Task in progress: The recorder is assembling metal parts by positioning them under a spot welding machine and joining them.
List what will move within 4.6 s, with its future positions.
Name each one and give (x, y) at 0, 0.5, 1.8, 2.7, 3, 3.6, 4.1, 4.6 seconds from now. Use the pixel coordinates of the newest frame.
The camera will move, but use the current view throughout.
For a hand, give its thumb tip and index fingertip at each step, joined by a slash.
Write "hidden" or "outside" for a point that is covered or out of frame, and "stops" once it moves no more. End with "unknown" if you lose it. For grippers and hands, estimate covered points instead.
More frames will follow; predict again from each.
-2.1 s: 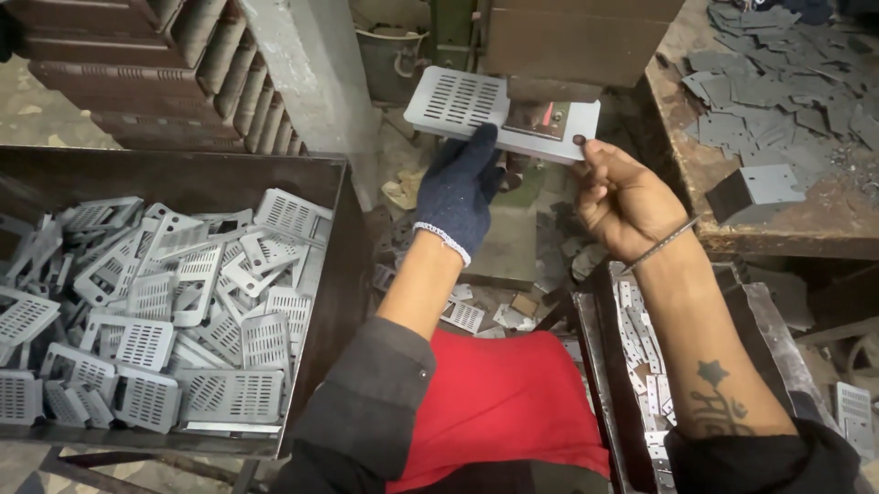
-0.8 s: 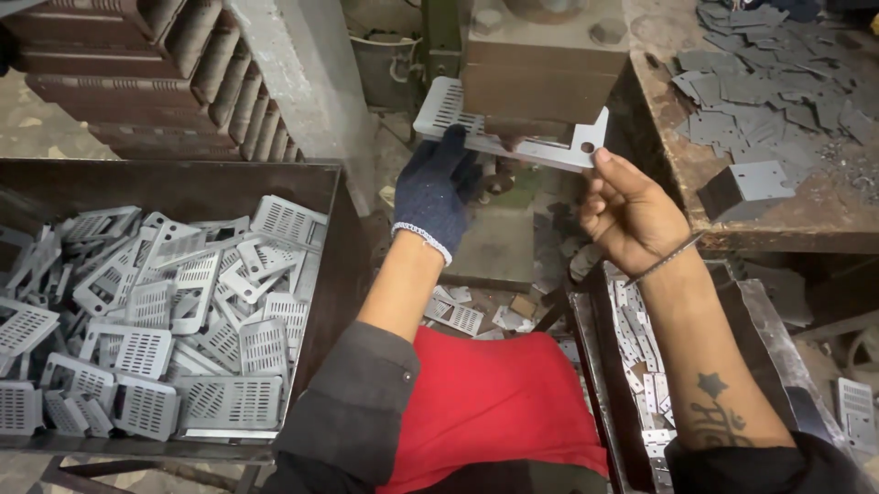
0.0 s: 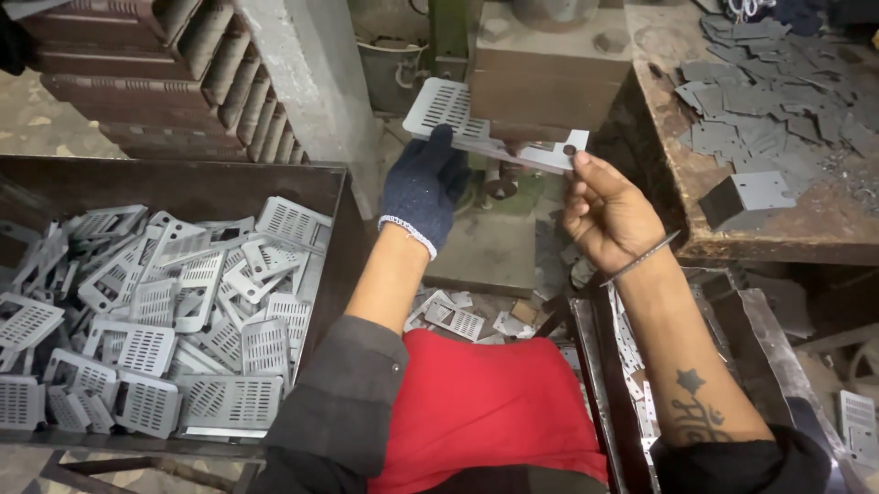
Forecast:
slotted metal panel: (492, 134) (497, 128) (490, 125) (462, 125) (468, 125) (475, 126) (477, 122) (466, 129)
left hand: (439, 134)/(445, 134) (442, 133)/(445, 134) (436, 128)/(439, 137) (405, 131)/(407, 118) (427, 135)/(435, 143) (425, 130)/(430, 132) (424, 127)/(429, 129) (440, 128)/(444, 123)
right hand: (585, 157)/(581, 161) (587, 159)/(582, 161) (580, 159)/(580, 163) (542, 149)/(536, 151) (556, 138)/(545, 137) (564, 148)/(559, 153) (564, 151)/(564, 157) (632, 160)/(622, 173)

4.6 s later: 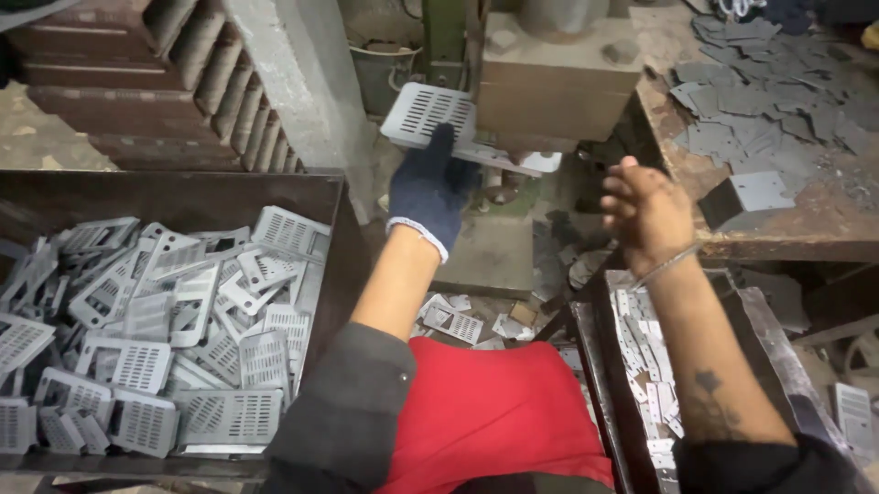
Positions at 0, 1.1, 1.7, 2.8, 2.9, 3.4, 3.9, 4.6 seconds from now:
slotted metal panel: (464, 132) (432, 413) (567, 240) (541, 276) (539, 277) (540, 278) (556, 263) (536, 158)
small gray cover plate: hidden (765, 167) (565, 264) (525, 307) (524, 309) (523, 311) (538, 296) (535, 174)
left hand: (437, 132)/(442, 126) (386, 455)/(397, 441) (512, 267)/(526, 250) (496, 313)/(503, 299) (494, 315)/(501, 300) (494, 321)/(498, 300) (504, 301)/(512, 279) (503, 184)/(506, 177)
right hand: (632, 160)/(622, 173) (737, 188)/(810, 165) (560, 305)/(613, 247) (570, 302)/(568, 291) (569, 303)/(566, 293) (568, 307)/(565, 295) (587, 292)/(584, 280) (577, 156)/(576, 150)

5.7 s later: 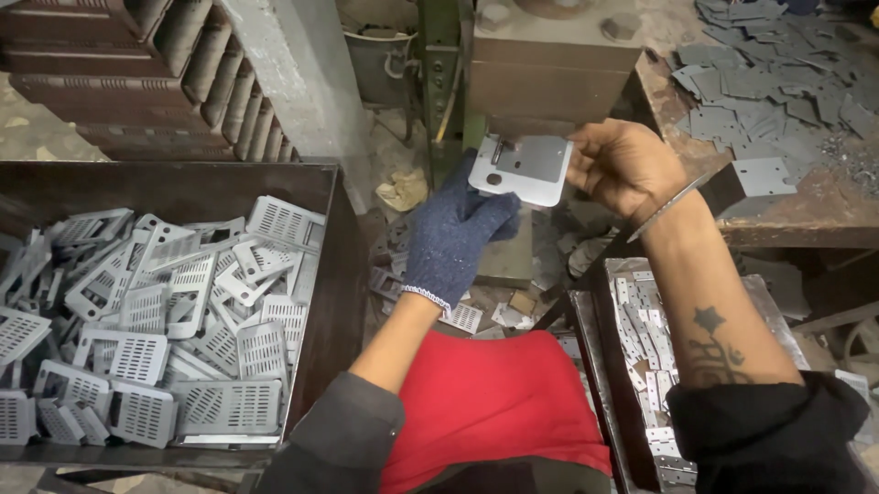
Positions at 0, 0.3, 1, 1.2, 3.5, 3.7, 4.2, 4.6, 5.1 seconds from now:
slotted metal panel: hidden hidden hidden hidden (267, 341) (267, 341) (318, 333) (391, 322) (486, 307)
left hand: (508, 199)/(492, 156) (510, 200)/(500, 167) (509, 183)/(484, 140) (509, 186)/(487, 142) (177, 301)/(158, 279) (249, 313)/(218, 297) (295, 327)/(282, 315) (407, 349)/(430, 336) (462, 316)/(472, 297)
right hand: (575, 138)/(585, 129) (577, 137)/(577, 130) (580, 109)/(571, 108) (582, 112)/(567, 111) unknown

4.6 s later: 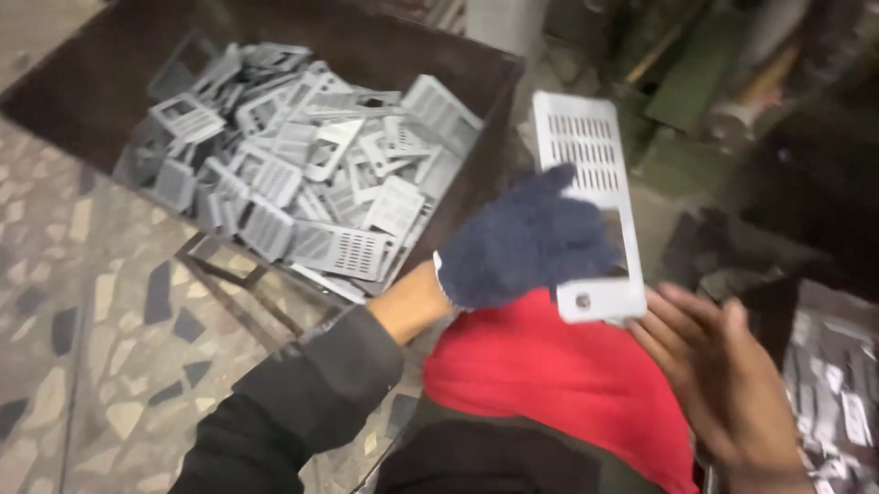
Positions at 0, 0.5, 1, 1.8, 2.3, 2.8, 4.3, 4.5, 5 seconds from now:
slotted metal panel: (591, 206) (659, 258) (631, 323) (628, 324) (627, 323) (613, 300) (712, 207) (790, 115) outside
small metal hinge: hidden hidden hidden (629, 358) (626, 367) (621, 334) (727, 255) (794, 177) outside
left hand: (566, 257)/(602, 251) (611, 262)/(626, 250) (606, 340)/(611, 325) (604, 348)/(606, 336) (601, 347)/(606, 342) (587, 321)/(594, 310) (664, 254)/(666, 246) (719, 173)/(712, 183) outside
right hand: (736, 304)/(671, 295) (702, 284)/(699, 257) (817, 387)/(845, 395) (631, 372)/(637, 361) (630, 379)/(628, 371) (653, 368)/(665, 358) (803, 320)/(786, 304) outside/(872, 230) outside

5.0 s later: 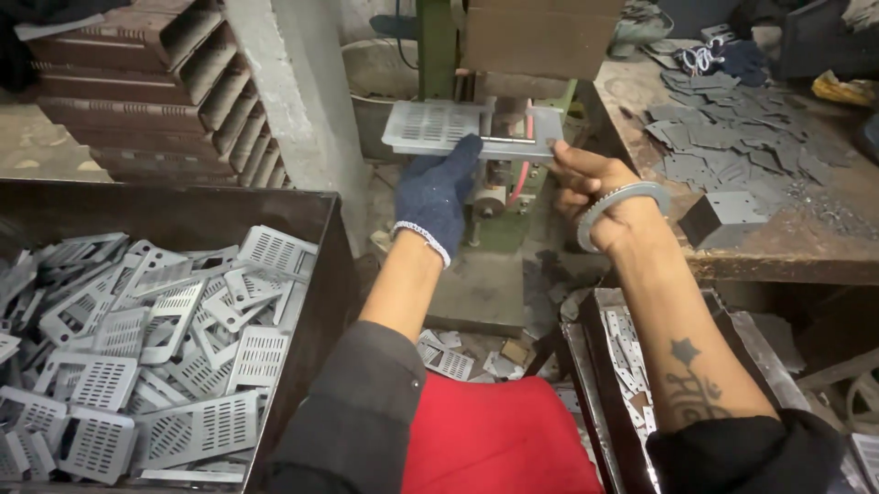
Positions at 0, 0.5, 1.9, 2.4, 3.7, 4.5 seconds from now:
slotted metal panel: (474, 132) (478, 139) (477, 135) (456, 142) (476, 389) (502, 336)
small metal hinge: (507, 140) (512, 150) (506, 146) (480, 155) (453, 409) (475, 354)
small gray cover plate: hidden hidden hidden hidden (725, 199) (499, 361)
left hand: (468, 144)/(465, 134) (473, 154)/(472, 147) (415, 146)/(415, 138) (396, 151)/(410, 141) (420, 455)/(433, 437) (468, 378)/(476, 362)
right hand: (564, 146)/(563, 153) (565, 151)/(566, 159) (566, 155)/(570, 161) (626, 177)/(633, 180) (713, 217)/(778, 201) (519, 376)/(546, 326)

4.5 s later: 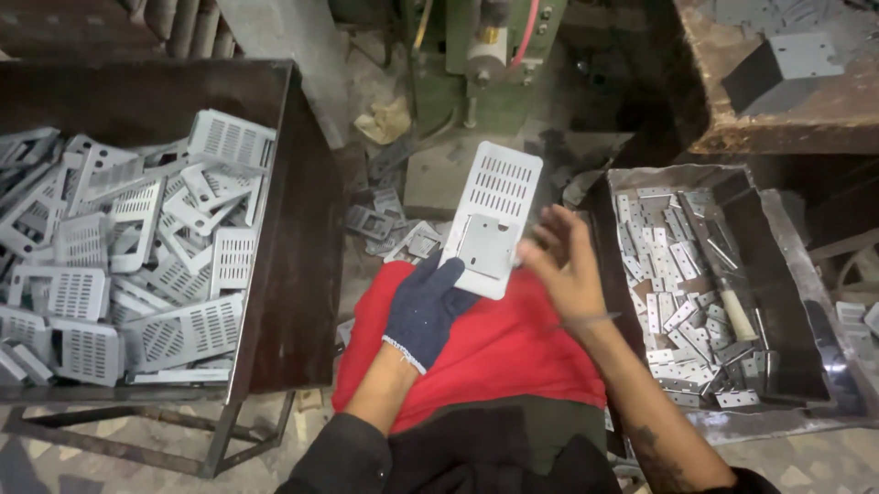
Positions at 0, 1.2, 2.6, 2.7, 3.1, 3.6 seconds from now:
slotted metal panel: (492, 220) (495, 232) outside outside outside outside
small gray cover plate: (488, 247) (488, 258) outside outside outside outside
left hand: (453, 266)/(463, 248) (452, 272)/(461, 259) (480, 5)/outside (477, 2)/outside (489, 20)/outside (494, 7)/outside
right hand: (510, 263)/(544, 206) (519, 244)/(520, 234) outside outside outside outside

